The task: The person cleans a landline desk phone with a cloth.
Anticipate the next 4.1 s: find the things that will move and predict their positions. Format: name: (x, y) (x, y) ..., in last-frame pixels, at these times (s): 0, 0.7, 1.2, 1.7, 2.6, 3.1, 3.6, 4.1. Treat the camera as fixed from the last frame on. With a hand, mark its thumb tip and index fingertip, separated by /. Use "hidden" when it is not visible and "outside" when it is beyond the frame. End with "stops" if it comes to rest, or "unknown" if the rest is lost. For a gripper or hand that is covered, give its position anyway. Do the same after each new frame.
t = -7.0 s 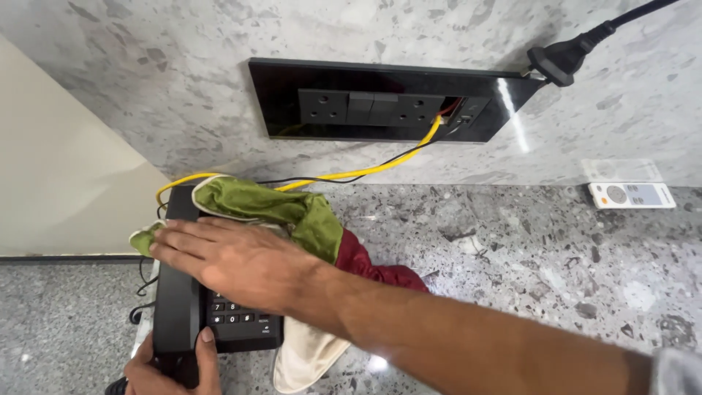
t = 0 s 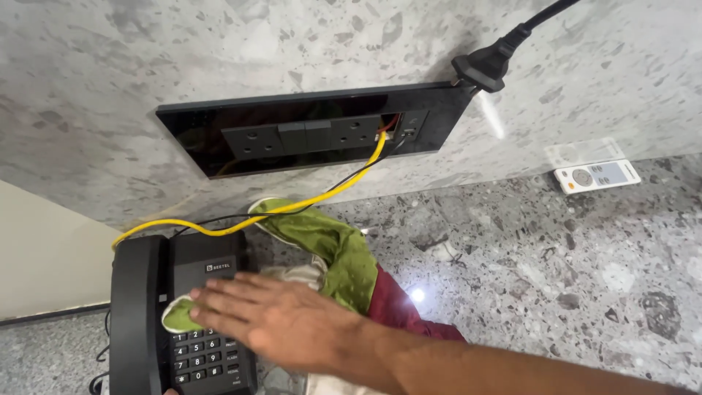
green, red and cream cloth: (342, 296) (342, 295) (336, 303) (344, 325) (320, 372) (316, 365) (311, 367) (321, 375)
right hand: (248, 327)/(197, 307) (250, 308)/(194, 285) (255, 321)/(186, 301) (270, 309)/(191, 288) (241, 377)/(165, 346) (234, 366)/(159, 340) (223, 369)/(153, 343) (221, 394)/(157, 371)

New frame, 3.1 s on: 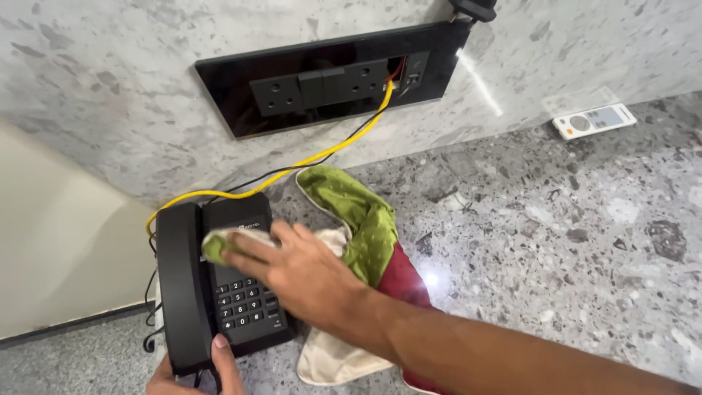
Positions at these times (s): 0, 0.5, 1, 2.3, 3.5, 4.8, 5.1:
green, red and cream cloth: (360, 269) (355, 270) (366, 272) (426, 282) (394, 267) (364, 264) (359, 262)
left hand: (221, 335)/(186, 346) (218, 342)/(191, 343) (223, 337)/(181, 353) (215, 337)/(184, 359) (209, 338)/(181, 356) (207, 341)/(178, 364) (209, 341)/(178, 364)
right hand: (289, 276)/(226, 252) (280, 277)/(221, 255) (283, 294)/(230, 272) (340, 306)/(299, 314) (328, 276)/(262, 253) (299, 250)/(240, 235) (299, 257)/(237, 236)

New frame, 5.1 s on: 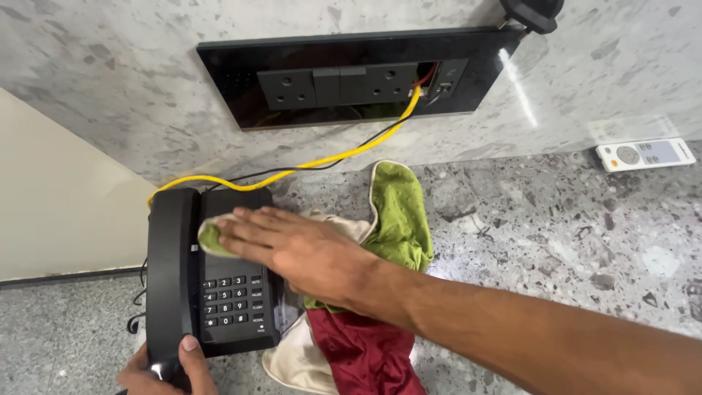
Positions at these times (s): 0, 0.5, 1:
left hand: (187, 334)/(154, 352) (187, 333)/(152, 350) (187, 337)/(165, 339)
right hand: (287, 264)/(220, 235) (270, 237)/(217, 212) (275, 240)/(225, 205)

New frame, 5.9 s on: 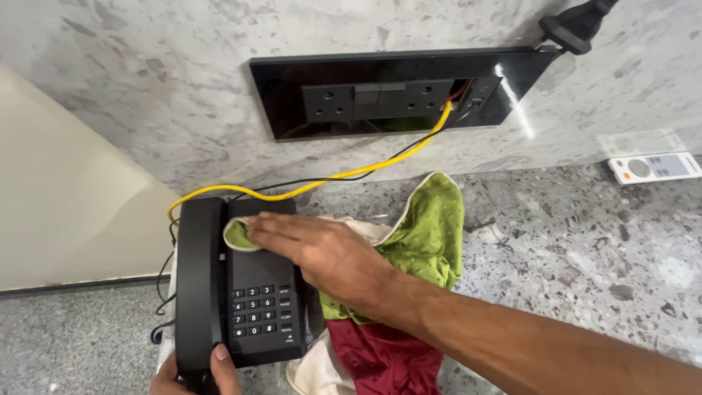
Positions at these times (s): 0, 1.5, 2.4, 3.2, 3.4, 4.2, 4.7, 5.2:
green, red and cream cloth: (378, 291) (309, 287) (312, 293) (314, 311) (312, 321) (309, 337) (309, 318) (303, 299)
left hand: (221, 346)/(189, 345) (218, 352)/(174, 360) (222, 354)/(175, 358) (232, 368)/(173, 373) (223, 373)/(174, 379) (224, 376)/(183, 375) (230, 371)/(183, 374) (236, 362)/(186, 372)
right hand: (301, 252)/(253, 229) (179, 272)/(147, 240) (182, 314)/(151, 274) (196, 312)/(161, 287) (199, 340)/(160, 316) (208, 394)/(160, 376) (198, 369)/(162, 349) (188, 297)/(165, 271)

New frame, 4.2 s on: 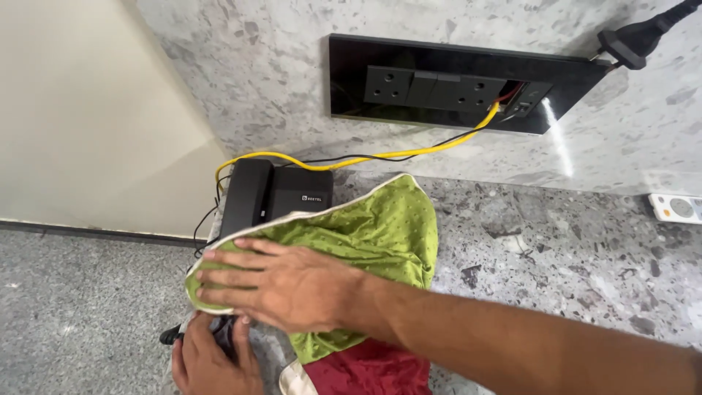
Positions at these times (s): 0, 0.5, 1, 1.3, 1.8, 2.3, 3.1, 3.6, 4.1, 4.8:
green, red and cream cloth: (335, 291) (337, 273) (333, 256) (341, 271) (342, 242) (353, 250) (389, 254) (400, 260) (409, 269) (415, 323)
left hand: (246, 317)/(209, 308) (251, 314)/(208, 309) (257, 308)/(211, 307) (260, 310)/(205, 299) (252, 313)/(201, 301) stops
right hand: (237, 321)/(198, 296) (232, 297)/(203, 272) (233, 230)/(215, 205) (241, 280)/(210, 243) (248, 198)/(231, 162) (257, 209)/(242, 164) (313, 232)/(288, 198) (333, 225)/(311, 190) (343, 220)/(324, 182) (340, 333)/(301, 308)

